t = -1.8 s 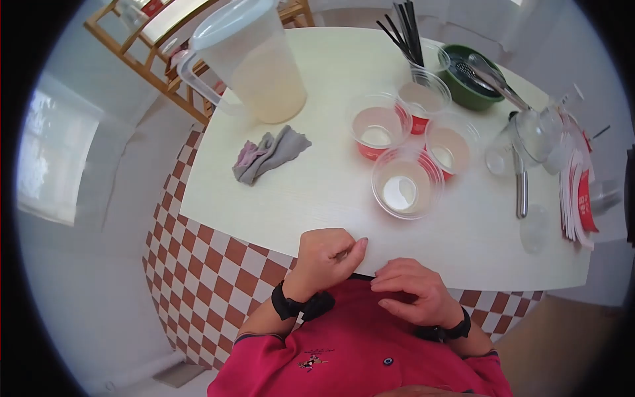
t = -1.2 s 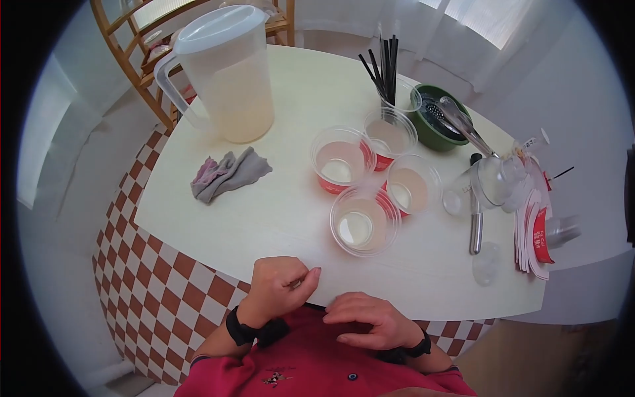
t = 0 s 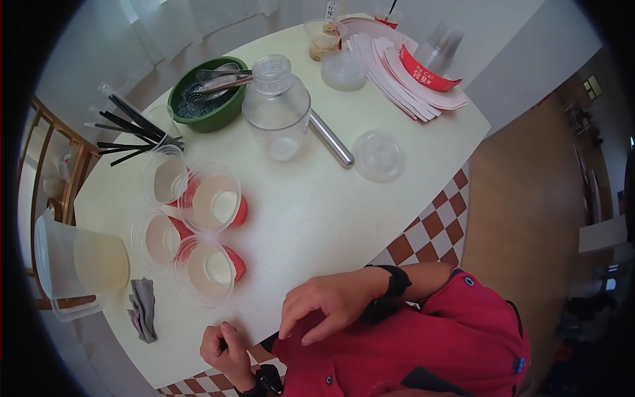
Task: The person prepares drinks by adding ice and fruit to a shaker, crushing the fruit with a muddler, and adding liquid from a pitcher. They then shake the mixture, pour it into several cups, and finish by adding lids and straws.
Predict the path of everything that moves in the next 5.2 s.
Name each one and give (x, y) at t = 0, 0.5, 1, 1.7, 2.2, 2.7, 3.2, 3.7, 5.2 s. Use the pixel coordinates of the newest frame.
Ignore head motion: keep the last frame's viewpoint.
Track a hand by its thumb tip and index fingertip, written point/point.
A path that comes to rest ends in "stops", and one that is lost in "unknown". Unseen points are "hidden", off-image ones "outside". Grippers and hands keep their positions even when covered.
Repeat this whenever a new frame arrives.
clear plastic cup lid: (378, 156) (378, 156) (378, 156) (377, 155) (375, 160) (390, 171) (280, 309) (281, 326) (198, 278)
left hand: (223, 323)/(230, 336) (228, 323)/(230, 335) (226, 324)/(230, 333) (225, 323)/(230, 333) (225, 324)/(230, 333) (242, 329)/(244, 336) (285, 332)/(268, 295) (247, 346)/(275, 291) (222, 359)/(204, 321)
right hand: (307, 338)/(285, 334) (337, 228)/(326, 224) (370, 186)/(372, 125) (370, 181)/(373, 121) (373, 187)/(365, 133) (384, 202)/(379, 138) (295, 332)/(242, 320) (295, 355)/(246, 328) (216, 308)/(166, 281)

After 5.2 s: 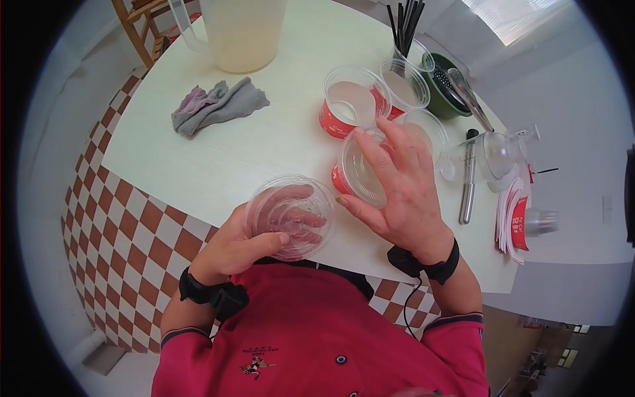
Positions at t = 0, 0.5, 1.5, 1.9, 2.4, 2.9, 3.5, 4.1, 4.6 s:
clear plastic cup lid: (290, 216) (286, 219) (322, 255) (324, 258) (450, 162) (422, 137) (426, 146) (430, 147) (431, 144)
clear plastic cup lid: hidden hidden hidden hidden (310, 255) (295, 241) (288, 230) (295, 226) (361, 247)
left hand: (286, 240)/(306, 192) (281, 241)/(301, 189) (308, 277)/(330, 212) (290, 246)/(327, 213) (269, 225)/(307, 215) (252, 213)/(293, 207) (252, 201)/(281, 196) (262, 204)/(292, 193) (348, 243)/(341, 230)
right hand: (345, 199)/(361, 135) (346, 203)/(357, 139) (306, 293)/(312, 219) (312, 300)/(311, 241) (423, 189)/(464, 130) (410, 151)/(428, 110) (412, 161)/(424, 121) (416, 178)/(439, 125) (338, 275)/(363, 222)

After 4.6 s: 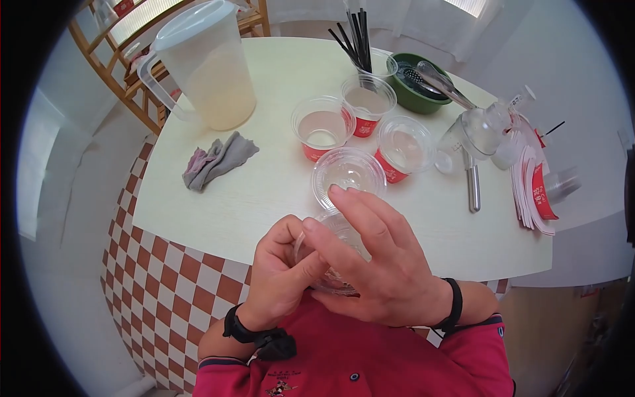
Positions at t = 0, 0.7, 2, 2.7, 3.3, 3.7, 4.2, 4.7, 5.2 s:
clear plastic cup lid: hidden (339, 245) (361, 198) (294, 59) (339, 116) (340, 119) (330, 118) (323, 114) (390, 111)
clear plastic cup lid: (332, 253) (359, 253) (394, 192) (433, 77) (454, 67) (447, 66) (446, 70) (429, 75) (417, 89)
left hand: (320, 252)/(315, 242) (317, 251)/(330, 248) (341, 191)/(331, 174) (257, 88)/(262, 76) (291, 141)/(317, 125) (312, 150)/(340, 116) (307, 153)/(342, 122) (307, 150)/(339, 114) (354, 99)/(352, 50)
right hand: (325, 283)/(312, 229) (346, 284)/(345, 217) (410, 203)/(372, 186) (465, 87)/(435, 74) (475, 80)/(455, 59) (469, 81)/(448, 61) (465, 83)/(446, 64) (448, 86)/(430, 68) (435, 96)/(421, 90)

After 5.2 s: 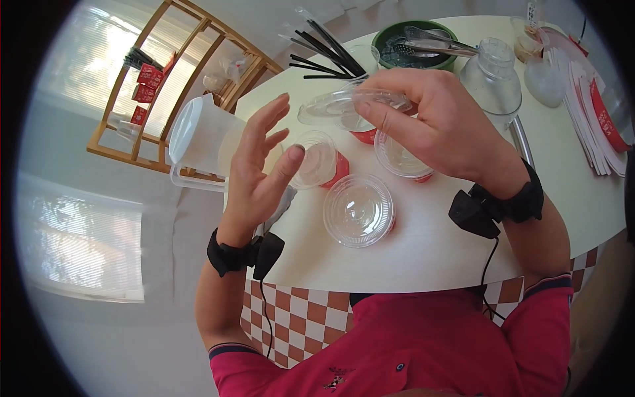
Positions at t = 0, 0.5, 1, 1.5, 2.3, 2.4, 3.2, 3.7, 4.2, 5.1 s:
clear plastic cup lid: (354, 105) (366, 99) (351, 69) (360, 102) (358, 106) (358, 107) (350, 110) stops
left hand: (303, 151)/(286, 100) (351, 100)/(357, 84) (342, 69)/(343, 63) (355, 112)/(359, 99) (377, 117)/(356, 83) (376, 117)/(351, 81) (360, 130)/(334, 82) (349, 172)/(330, 122) (299, 146)/(289, 111) (265, 154)/(287, 137)
right hand: (369, 105)/(364, 99) (381, 100)/(376, 89) (400, 80)/(386, 63) (398, 80)/(389, 65) (394, 103)/(390, 90) (396, 126)/(394, 113) (377, 149)/(386, 103) (362, 177)/(364, 116) (359, 161)/(361, 102) (311, 82)/(329, 66)

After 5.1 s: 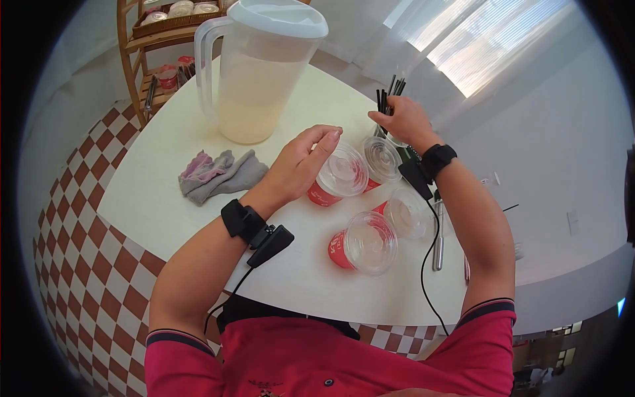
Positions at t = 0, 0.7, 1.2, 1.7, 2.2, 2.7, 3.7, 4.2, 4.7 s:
black straw: hidden hidden (379, 148) (360, 130) (377, 143) (376, 156) stops
black straw: hidden hidden hidden (332, 86) (340, 98) (370, 130) (433, 138) (411, 156) (411, 156)
black straw: hidden hidden hidden (327, 82) (335, 95) (369, 124) (355, 107) (382, 139) (434, 171)
black straw: hidden (413, 104) (388, 114) (319, 85) (325, 100) (361, 119) (338, 110) (371, 134) (374, 142)
left hand: (332, 133)/(339, 134) (334, 136)/(337, 131) (340, 138)/(347, 119) (323, 114)/(340, 137) (328, 125)/(338, 141) (347, 150)/(352, 157) (339, 138)/(345, 149) (350, 160)/(354, 167) (357, 167)/(359, 172)
right hand: (371, 114)/(387, 117) (417, 88)/(422, 102) (417, 83)/(408, 92) (392, 86)/(378, 93) (395, 117)/(387, 118) (397, 106)/(381, 104) (460, 114)/(452, 121) (428, 131)/(429, 111) (487, 157)/(469, 156)

